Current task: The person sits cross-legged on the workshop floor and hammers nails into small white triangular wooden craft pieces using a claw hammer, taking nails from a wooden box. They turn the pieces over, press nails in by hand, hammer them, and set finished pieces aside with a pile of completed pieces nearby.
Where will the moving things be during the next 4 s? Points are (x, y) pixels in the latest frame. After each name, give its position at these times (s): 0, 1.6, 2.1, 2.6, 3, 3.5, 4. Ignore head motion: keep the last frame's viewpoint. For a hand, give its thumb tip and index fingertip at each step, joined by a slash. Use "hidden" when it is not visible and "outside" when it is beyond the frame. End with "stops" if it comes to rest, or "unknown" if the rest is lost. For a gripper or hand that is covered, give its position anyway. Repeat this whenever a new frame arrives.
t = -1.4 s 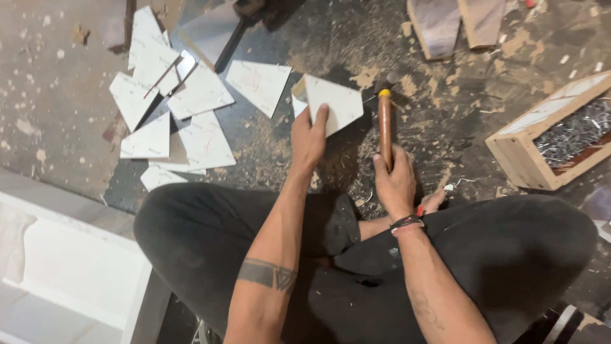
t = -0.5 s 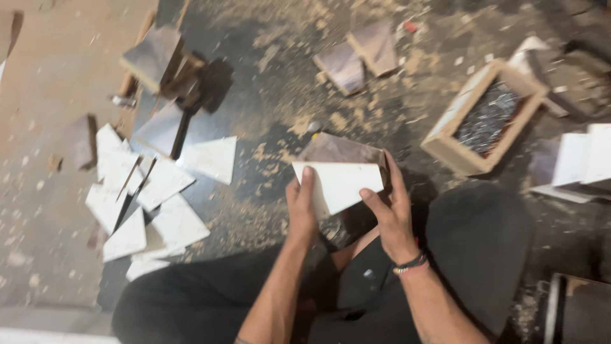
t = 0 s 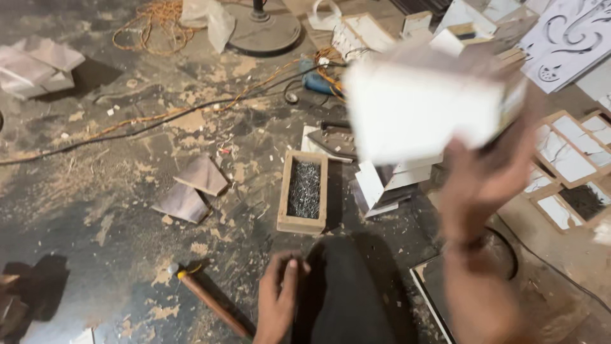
assembled white and brown wooden piece: (432, 105) (375, 203) stops
brown trapezoid wooden block: (182, 204) (182, 204) (182, 204) (182, 204) (182, 204) (143, 217) (118, 273)
brown trapezoid wooden block: (202, 176) (202, 176) (202, 176) (202, 176) (202, 176) (145, 208) (119, 260)
left hand: (287, 268)/(294, 262) outside outside outside (178, 332)/(163, 315) (179, 321)/(164, 308) (141, 330)/(107, 327)
right hand: (460, 126)/(521, 91) outside (237, 286)/(260, 240) (269, 199)/(272, 182) (205, 214)/(208, 182) (167, 228)/(157, 213) (156, 262)/(128, 264)

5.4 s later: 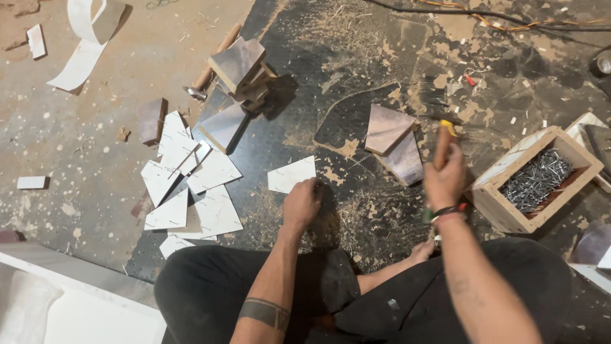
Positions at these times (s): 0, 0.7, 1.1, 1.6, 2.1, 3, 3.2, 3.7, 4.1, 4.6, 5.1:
wooden-handled hammer: (441, 158) (448, 170) stops
white trapezoid panel with nails: (291, 175) (291, 175) (307, 182) (329, 194) (325, 186) (310, 172) (319, 185) (343, 189) (371, 169) (383, 150) (364, 159)
brown trapezoid wooden block: (404, 161) (345, 177) (283, 169) (305, 178) (355, 188) (352, 186) (357, 192) (353, 207) (362, 186) (349, 180) (343, 179)
left hand: (321, 191)/(322, 185) (338, 182)/(319, 153) (270, 153)/(264, 154) (300, 165)/(287, 162) (348, 198)/(328, 175) (306, 175)/(304, 169) (311, 173)/(314, 173) (350, 183)/(348, 171) (361, 192)/(359, 167) (345, 187)/(334, 163) (348, 196)/(340, 165)
right hand: (427, 165)/(446, 143) (363, 189)/(358, 175) (319, 202)/(322, 180) (368, 187)/(372, 178) (385, 178)/(390, 160) (361, 194)/(362, 177) (356, 200)/(355, 181) (373, 190)/(367, 168) (379, 177)/(377, 169) (381, 175)/(371, 181) (371, 181)/(365, 182)

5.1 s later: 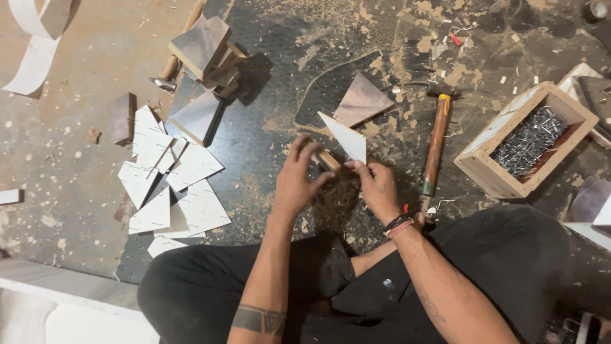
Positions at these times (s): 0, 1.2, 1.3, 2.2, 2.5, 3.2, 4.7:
white trapezoid panel with nails: (347, 139) (330, 146) (329, 146) (330, 142) (328, 142) (316, 141) (314, 137)
brown trapezoid wooden block: (327, 162) (335, 174) (334, 173) (327, 167) (322, 166) (320, 164) (318, 161)
left hand: (334, 180)/(323, 148) (331, 172)/(302, 155) (330, 171)/(300, 156) (311, 159)/(300, 143) (312, 162)/(300, 145) (302, 160)/(291, 152) (311, 159)/(288, 130)
right hand: (357, 162)/(351, 162) (354, 170)/(357, 155) (352, 172)/(356, 157) (347, 174)/(346, 173) (347, 171)/(348, 172) (344, 162)/(345, 162) (340, 157)/(343, 155)

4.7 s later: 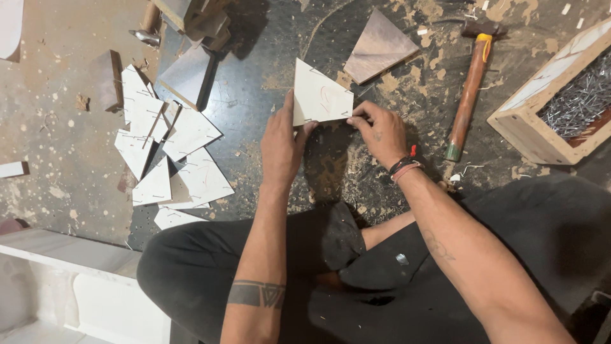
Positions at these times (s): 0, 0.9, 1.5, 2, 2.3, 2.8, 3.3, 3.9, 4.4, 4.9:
wooden-handled hammer: (469, 94) (469, 94) (469, 94) (469, 94) (469, 94) (469, 94) (469, 94) (469, 94) (469, 94) (447, 97)
left hand: (316, 124)/(288, 89) (317, 122)/(295, 93) (318, 123)/(294, 88) (318, 122)/(295, 88) (317, 122)/(293, 88) (320, 124)/(296, 89) (318, 123)/(296, 88) (319, 124)/(304, 96) stops
right hand: (350, 118)/(354, 115) (354, 119)/(355, 116) (353, 122)/(354, 120) (353, 122)/(356, 121) (350, 123)/(354, 120) (352, 124)/(354, 120) (350, 123)/(354, 122) (351, 123)/(354, 122) (356, 127)/(359, 119) (423, 122)/(444, 108)

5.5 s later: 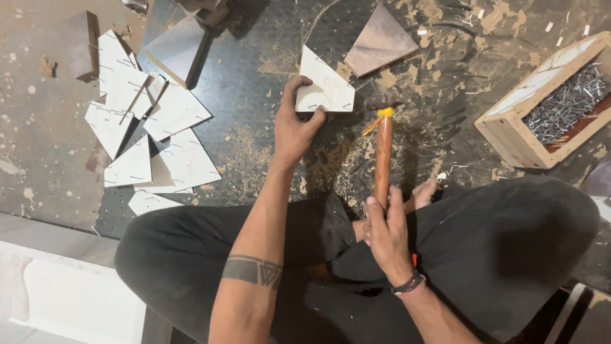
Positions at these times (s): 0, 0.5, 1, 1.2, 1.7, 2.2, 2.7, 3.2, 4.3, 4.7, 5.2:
wooden-handled hammer: (383, 161) (497, 166) (511, 176) (358, 156) (365, 157) (357, 151) (380, 152) (388, 162) (320, 150) (383, 144) (402, 144)
white trapezoid panel with nails: (324, 85) (322, 84) (320, 84) (318, 84) (315, 87) (313, 86) (315, 86) (309, 86) (300, 84) (317, 96) (340, 171)
left hand: (321, 110)/(307, 82) (321, 108)/(307, 78) (319, 108)/(304, 78) (317, 109)/(303, 81) (315, 109)/(300, 81) (314, 111)/(300, 83) (316, 109)/(300, 81) (314, 109)/(296, 82) (309, 112)/(276, 74) (308, 110)/(301, 88) (345, 103)/(346, 106)
right hand: (370, 200)/(371, 194) (443, 200)/(439, 177) (441, 194)/(430, 180) (362, 191)/(362, 196) (360, 189)/(362, 197) (359, 188)/(357, 192) (373, 196)/(364, 190) (366, 196)/(357, 188) (340, 180)/(339, 186) (375, 156)/(372, 157) (369, 161)/(363, 156)

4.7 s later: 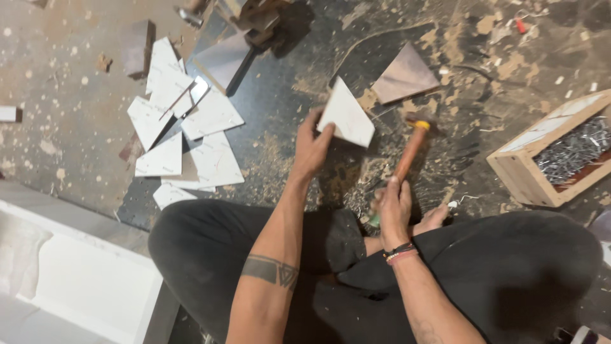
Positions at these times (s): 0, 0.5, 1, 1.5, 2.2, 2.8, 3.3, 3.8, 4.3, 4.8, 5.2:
white trapezoid panel with nails: (346, 116) (358, 186) (425, 134) (431, 128) (424, 130) (405, 114) (432, 114) (398, 115) (384, 112) (373, 119) (375, 120)
brown trapezoid wooden block: (405, 75) (405, 75) (411, 74) (332, 130) (344, 140) (372, 143) (362, 124) (360, 169) (367, 147) (370, 150) (372, 149)
left hand: (336, 127)/(331, 107) (371, 125)/(370, 128) (381, 110)/(380, 80) (351, 158)/(332, 151) (345, 153)/(318, 113) (350, 135)/(353, 120) (349, 137)/(350, 118) (356, 163)/(360, 146) (352, 153)/(350, 136) (354, 147)/(332, 118) (350, 143)/(338, 113)
right hand: (392, 178)/(388, 179) (388, 180)/(381, 175) (446, 155)/(440, 148) (447, 152)/(442, 145) (439, 152)/(434, 145) (426, 140)/(421, 131) (447, 141)/(442, 132) (420, 139)/(414, 129) (404, 138)/(401, 125) (393, 144)/(394, 130) (395, 154)/(402, 133)

